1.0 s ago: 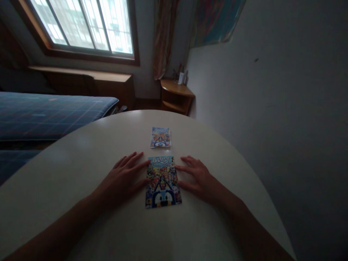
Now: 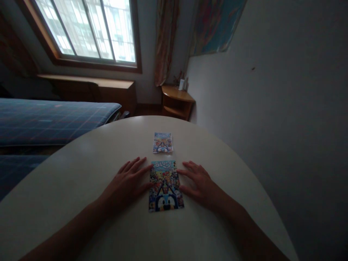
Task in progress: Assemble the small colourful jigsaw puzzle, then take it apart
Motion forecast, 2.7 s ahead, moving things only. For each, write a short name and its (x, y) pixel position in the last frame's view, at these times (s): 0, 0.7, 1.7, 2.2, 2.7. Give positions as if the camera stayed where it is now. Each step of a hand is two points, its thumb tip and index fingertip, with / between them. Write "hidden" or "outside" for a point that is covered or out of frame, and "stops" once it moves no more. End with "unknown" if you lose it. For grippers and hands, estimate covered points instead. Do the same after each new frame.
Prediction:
small colourful jigsaw puzzle: (165, 186) (165, 183) (192, 163) (209, 152) (209, 153)
left hand: (151, 183)/(152, 166) (145, 176)/(150, 164) stops
right hand: (179, 187)/(176, 171) (145, 248)/(145, 199) (173, 196)/(177, 171) (194, 167)/(196, 156) (169, 162)/(172, 153)

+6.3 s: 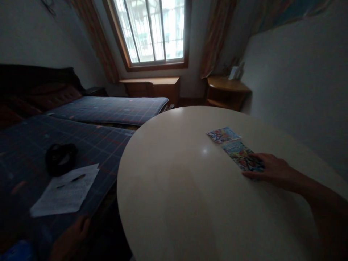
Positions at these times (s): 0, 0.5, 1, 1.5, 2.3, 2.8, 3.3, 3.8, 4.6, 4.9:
small colourful jigsaw puzzle: (244, 157) (203, 165) (198, 163) (195, 162) (205, 165) (206, 168) (208, 170) (208, 171) (205, 172) (204, 173)
left hand: (90, 214)/(88, 211) (149, 153)/(148, 148) (93, 178)/(94, 184) (189, 165)/(193, 142) (203, 156)/(207, 151) (203, 155)/(205, 155) (207, 157)/(208, 156) (208, 158)/(210, 156) (210, 155)/(208, 157) (208, 155)/(206, 156)
right hand: (243, 171)/(247, 156) (209, 181)/(204, 162) (203, 177)/(199, 160) (199, 176)/(197, 149) (213, 160)/(213, 147) (216, 156)/(214, 152) (220, 153)/(220, 152) (219, 154)/(221, 154) (219, 157)/(217, 151) (223, 159)/(218, 153)

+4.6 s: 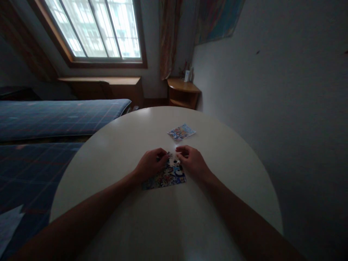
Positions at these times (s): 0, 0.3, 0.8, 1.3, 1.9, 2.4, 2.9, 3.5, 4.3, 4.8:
left hand: (168, 155)/(168, 157) (167, 155)/(166, 157) (166, 158)/(168, 157) (168, 157)/(169, 157) (168, 157)/(170, 155) (167, 157)/(168, 153) (167, 159)/(168, 152) (166, 154)/(164, 151) (161, 151)/(163, 147) (158, 155)/(159, 151)
right hand: (177, 155)/(175, 150) (181, 156)/(176, 151) (170, 158)/(166, 154) (172, 150)/(172, 152) (170, 156)/(169, 155) (170, 160)/(168, 157) (173, 152)/(171, 151) (166, 166)/(166, 165) stops

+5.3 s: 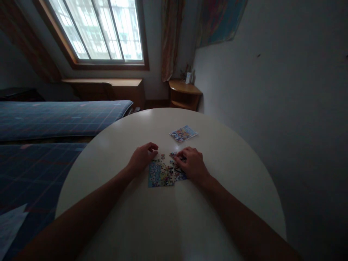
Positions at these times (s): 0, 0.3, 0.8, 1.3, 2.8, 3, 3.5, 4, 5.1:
small colourful jigsaw puzzle: (166, 175) (165, 176) (164, 175) (170, 172) (171, 168) (173, 168) (174, 163) (174, 163) (176, 169)
left hand: (156, 151)/(157, 148) (160, 166)/(159, 162) (157, 156)/(158, 157) (169, 174)/(170, 169) (170, 162)/(169, 160) (168, 156)/(167, 153) (168, 154)/(166, 148) (171, 157)/(167, 149) (175, 168)/(173, 164)
right hand: (175, 156)/(176, 156) (170, 171)/(171, 164) (170, 172)/(170, 168) (171, 167)/(172, 165) (169, 162)/(170, 163) (172, 159)/(173, 160) (178, 156)/(177, 156) (176, 152)/(176, 154) (175, 155)/(172, 153)

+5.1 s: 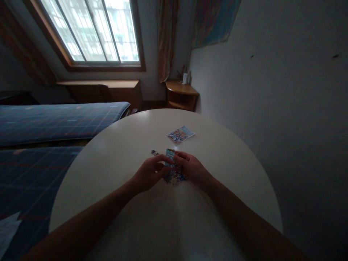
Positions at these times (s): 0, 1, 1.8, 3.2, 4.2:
left hand: (172, 169)/(171, 165) (168, 161)/(166, 162) (162, 156)/(161, 157) (163, 158)/(162, 157) (164, 174)/(165, 169)
right hand: (173, 156)/(170, 154) (168, 163)/(169, 159) (176, 157)/(175, 149) (171, 163)/(171, 160) (185, 151)/(180, 149)

